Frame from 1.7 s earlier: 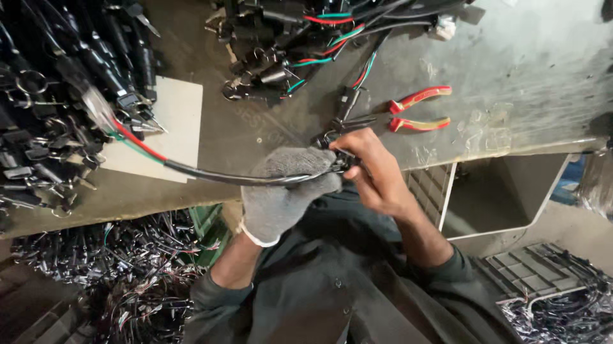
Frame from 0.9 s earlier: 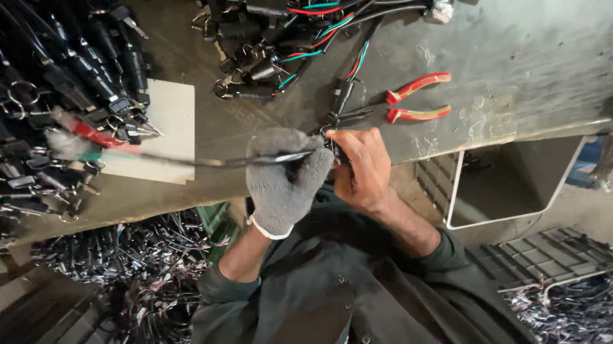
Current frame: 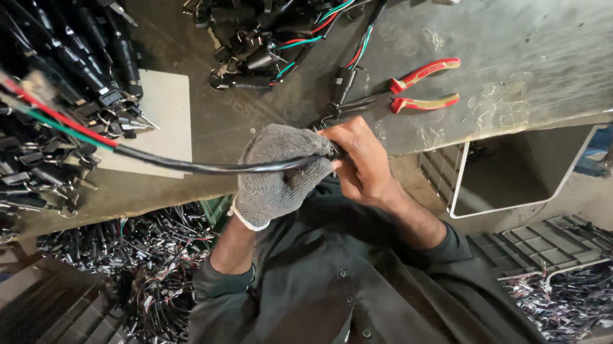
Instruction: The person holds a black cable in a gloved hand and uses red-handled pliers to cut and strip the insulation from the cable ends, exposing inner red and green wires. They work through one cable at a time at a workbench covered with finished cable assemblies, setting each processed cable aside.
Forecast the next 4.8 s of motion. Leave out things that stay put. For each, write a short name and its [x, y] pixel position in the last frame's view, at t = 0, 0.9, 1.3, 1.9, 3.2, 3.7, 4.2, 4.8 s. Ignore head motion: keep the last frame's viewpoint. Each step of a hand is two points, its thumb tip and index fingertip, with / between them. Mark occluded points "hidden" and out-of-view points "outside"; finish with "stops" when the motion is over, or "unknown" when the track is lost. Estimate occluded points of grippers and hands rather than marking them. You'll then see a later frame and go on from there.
red-handled pliers: [402, 94] [402, 94] [402, 94] [399, 96] [384, 146] [379, 141] [381, 137] [375, 154]
black cable with ignition switch: [230, 169] [246, 153] [249, 157] [228, 142] [270, 95] [273, 103] [272, 103] [270, 111]
left hand: [330, 166]/[318, 147] [315, 167]/[295, 148] [310, 174]/[288, 157] [257, 149]/[293, 121] [337, 160]/[328, 117] [337, 173]/[332, 120] [336, 162]/[328, 117] [310, 169]/[342, 144]
right hand: [327, 157]/[325, 132] [332, 165]/[326, 138] [332, 170]/[325, 139] [362, 131]/[401, 79] [386, 123]/[425, 137] [400, 109]/[415, 103] [427, 104]/[425, 99] [375, 146]/[379, 133]

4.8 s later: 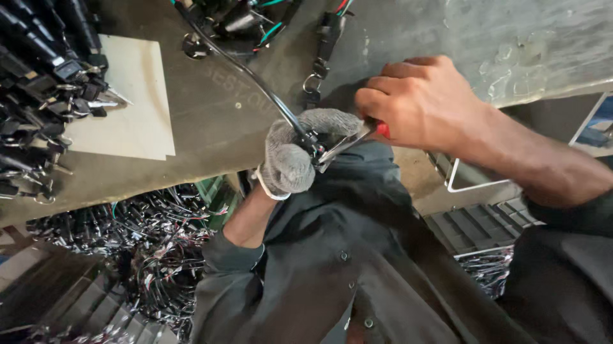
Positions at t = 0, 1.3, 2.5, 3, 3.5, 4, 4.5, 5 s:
red-handled pliers: [374, 129] [310, 191] [320, 164] [333, 170] [358, 152] [367, 148] [387, 120] [366, 110]
black cable with ignition switch: [257, 82] [245, 64] [264, 45] [269, 53] [285, 51] [269, 55] [259, 58] [245, 55]
left hand: [303, 147]/[338, 118] [296, 139]/[321, 131] [306, 136]/[300, 121] [338, 180]/[329, 139] [319, 139]/[312, 120] [344, 160]/[324, 100] [343, 143]/[320, 97] [334, 133]/[309, 88]
right hand: [374, 120]/[379, 105] [308, 216]/[316, 224] [304, 175]/[308, 176] [318, 173]/[328, 157] [348, 140]/[368, 136] [342, 163]/[354, 145] [357, 99]/[398, 101] [351, 124]/[374, 85]

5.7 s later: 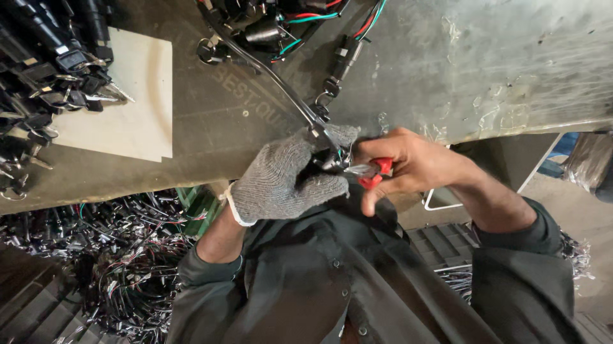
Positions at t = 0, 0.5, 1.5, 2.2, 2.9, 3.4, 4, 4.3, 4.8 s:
red-handled pliers: [374, 171] [372, 186] [469, 71] [493, 45] stops
black cable with ignition switch: [278, 81] [288, 81] [236, 75] [234, 124] [234, 142] [222, 155] [224, 152] [222, 159] [222, 173]
left hand: [343, 188]/[345, 136] [344, 192]/[350, 146] [325, 157]/[318, 118] [263, 149]/[263, 122] [317, 165]/[307, 148] [319, 177]/[304, 150] [322, 169]/[308, 150] [318, 172]/[308, 148] [320, 182]/[325, 143]
right hand: [366, 205]/[367, 179] [365, 223]/[371, 212] [434, 68]/[484, 59] [330, 162]/[338, 134] [328, 162]/[333, 139] [319, 170]/[325, 141] [326, 166]/[326, 134] [326, 166]/[318, 141] [318, 167]/[303, 160]

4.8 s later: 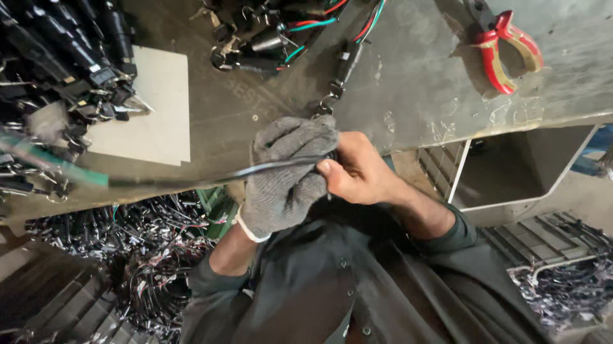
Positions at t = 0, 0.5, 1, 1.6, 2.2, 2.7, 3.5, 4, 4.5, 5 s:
red-handled pliers: [497, 39] [497, 39] [497, 39] [436, 140] [351, 146] [359, 154] [359, 147] [358, 142] [416, 80] [416, 80]
black cable with ignition switch: [235, 175] [239, 148] [272, 63] [355, 76] [373, 94] [369, 90] [418, 95] [406, 84] hidden hidden
left hand: [327, 182]/[330, 144] [323, 176]/[324, 172] [307, 140]/[317, 120] [314, 172]/[334, 144] [324, 198]/[315, 130] [331, 173]/[307, 144] [333, 198]/[343, 138] [330, 171]/[309, 116] [253, 105]/[205, 52] [333, 181]/[345, 171]
right hand: [325, 168]/[312, 162] [323, 184]/[302, 169] [362, 157]/[403, 101] [389, 138]/[398, 113] [322, 139]/[350, 126] [340, 143]/[368, 132] [321, 136]/[349, 133] [345, 122]/[366, 116] unknown

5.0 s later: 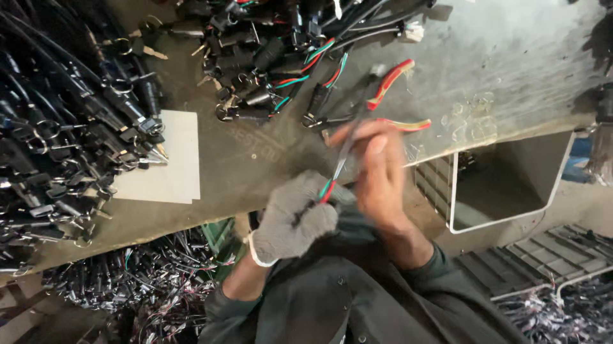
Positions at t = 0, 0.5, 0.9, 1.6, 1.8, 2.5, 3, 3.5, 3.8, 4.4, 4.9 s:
red-handled pliers: [381, 110] [381, 110] [381, 110] [381, 110] [381, 110] [381, 110] [381, 110] [381, 110] [381, 110] [410, 145] [340, 162]
black cable with ignition switch: [340, 167] [267, 218] [223, 183] [297, 156] [230, 168] [224, 182] [222, 176] [246, 161] [255, 92] [334, 104] [367, 115]
left hand: [325, 203]/[335, 195] [287, 186]/[296, 147] [267, 208]/[279, 184] [286, 187]/[305, 162] [295, 174]/[292, 160] [320, 192]/[310, 166] [319, 203]/[320, 172] [322, 196]/[321, 187] [301, 165]/[300, 140] [317, 190]/[324, 172] [310, 211]/[313, 153]
right hand: [372, 145]/[350, 140] [307, 231]/[301, 215] [314, 211]/[319, 168] [377, 126]/[356, 101] [314, 175]/[303, 159] [333, 183]/[319, 158] [324, 186]/[311, 178] [327, 197]/[309, 186] [322, 194]/[327, 141] [368, 161]/[369, 159] [317, 157]/[340, 149]

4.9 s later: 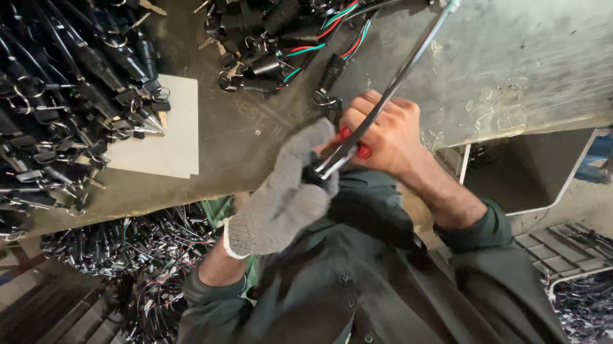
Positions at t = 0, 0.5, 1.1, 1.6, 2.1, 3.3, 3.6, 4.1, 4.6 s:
red-handled pliers: [351, 145] [355, 157] [351, 162] [347, 136] [375, 94] stops
black cable with ignition switch: [388, 94] [371, 96] [379, 93] [382, 91] hidden hidden hidden hidden hidden
black cable with ignition switch: hidden hidden hidden hidden hidden [392, 103] [313, 201] [290, 178] [355, 188]
left hand: [316, 197]/[323, 133] [339, 180]/[304, 133] [337, 186]/[309, 128] [314, 181]/[301, 125] [257, 115]/[226, 68] [342, 143]/[338, 98] [337, 146]/[351, 131] [276, 187]/[268, 155] [389, 210]/[380, 171]
right hand: [325, 138]/[352, 130] [332, 149]/[356, 137] [334, 159]/[346, 141] [343, 133]/[348, 114] [360, 34]/[350, 15] [450, 51]/[416, 70] [308, 224]/[301, 217] [302, 197]/[305, 187] outside/[540, 262]

